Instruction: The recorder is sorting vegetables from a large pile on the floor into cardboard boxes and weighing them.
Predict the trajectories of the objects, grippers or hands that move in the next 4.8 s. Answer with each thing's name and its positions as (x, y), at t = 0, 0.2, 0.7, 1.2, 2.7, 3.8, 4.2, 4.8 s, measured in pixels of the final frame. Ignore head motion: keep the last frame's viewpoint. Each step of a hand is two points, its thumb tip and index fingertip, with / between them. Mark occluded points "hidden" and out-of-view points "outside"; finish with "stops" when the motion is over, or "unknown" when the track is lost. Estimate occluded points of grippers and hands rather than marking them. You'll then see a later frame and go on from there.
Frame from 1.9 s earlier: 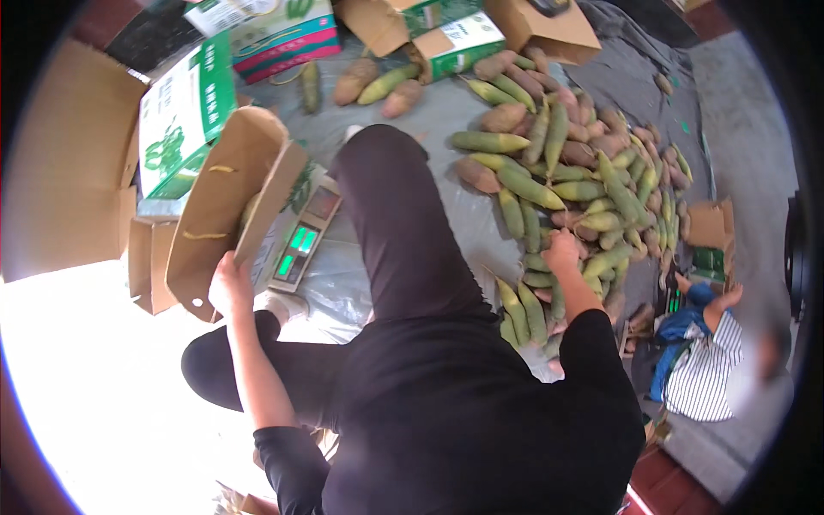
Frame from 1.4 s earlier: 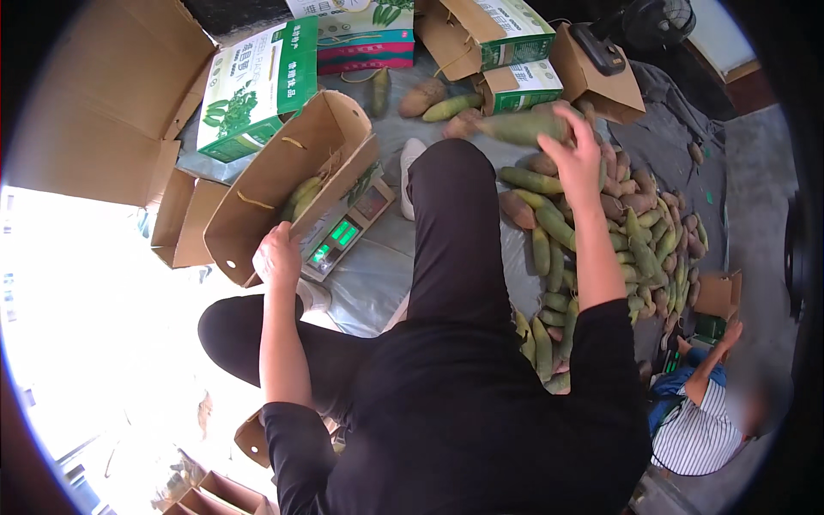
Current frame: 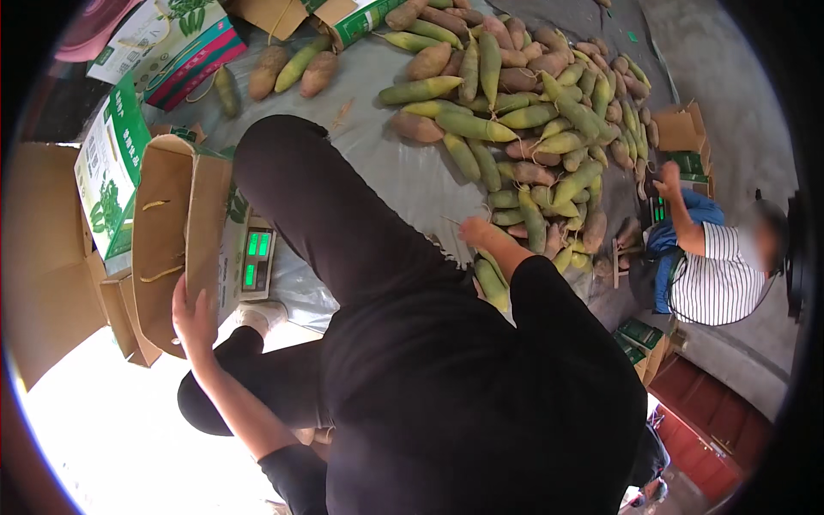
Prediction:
long green radish: (575, 182) (575, 182) (575, 182) (590, 182) (224, 41) (191, 211) stops
left hand: (201, 291)/(186, 275) (168, 340)/(150, 319) (181, 402)/(170, 397) (208, 415)/(201, 412) (224, 303)/(189, 299) (216, 305)/(182, 299) (211, 306)/(177, 300) unknown
right hand: (468, 239)/(472, 236) (456, 234)/(458, 238) (532, 199)/(535, 200) (565, 192)/(578, 201) (304, 70)/(284, 49) (440, 135)/(435, 124) (477, 223)/(482, 219) (473, 257)/(476, 235)

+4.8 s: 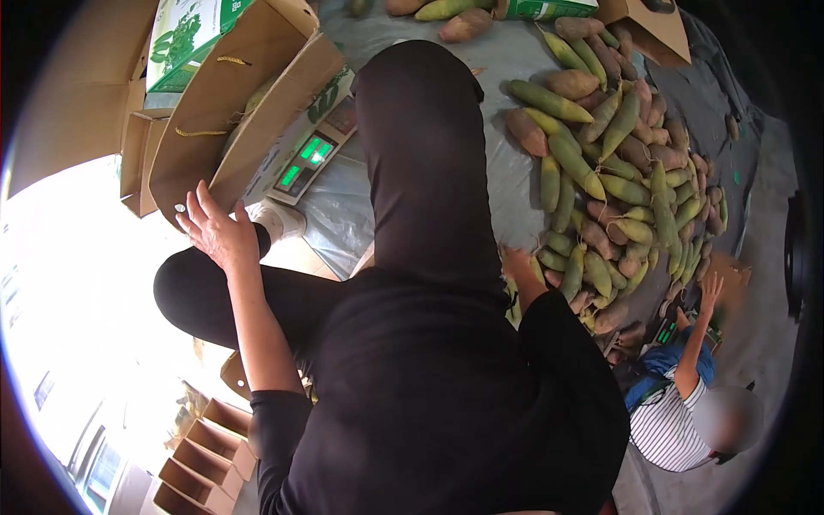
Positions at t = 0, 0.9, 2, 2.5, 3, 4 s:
right hand: (496, 271)/(509, 252) (518, 251)/(522, 246) (163, 83)/(142, 52) (465, 37)/(463, 21) (521, 237)/(525, 238) (520, 246)/(518, 244)

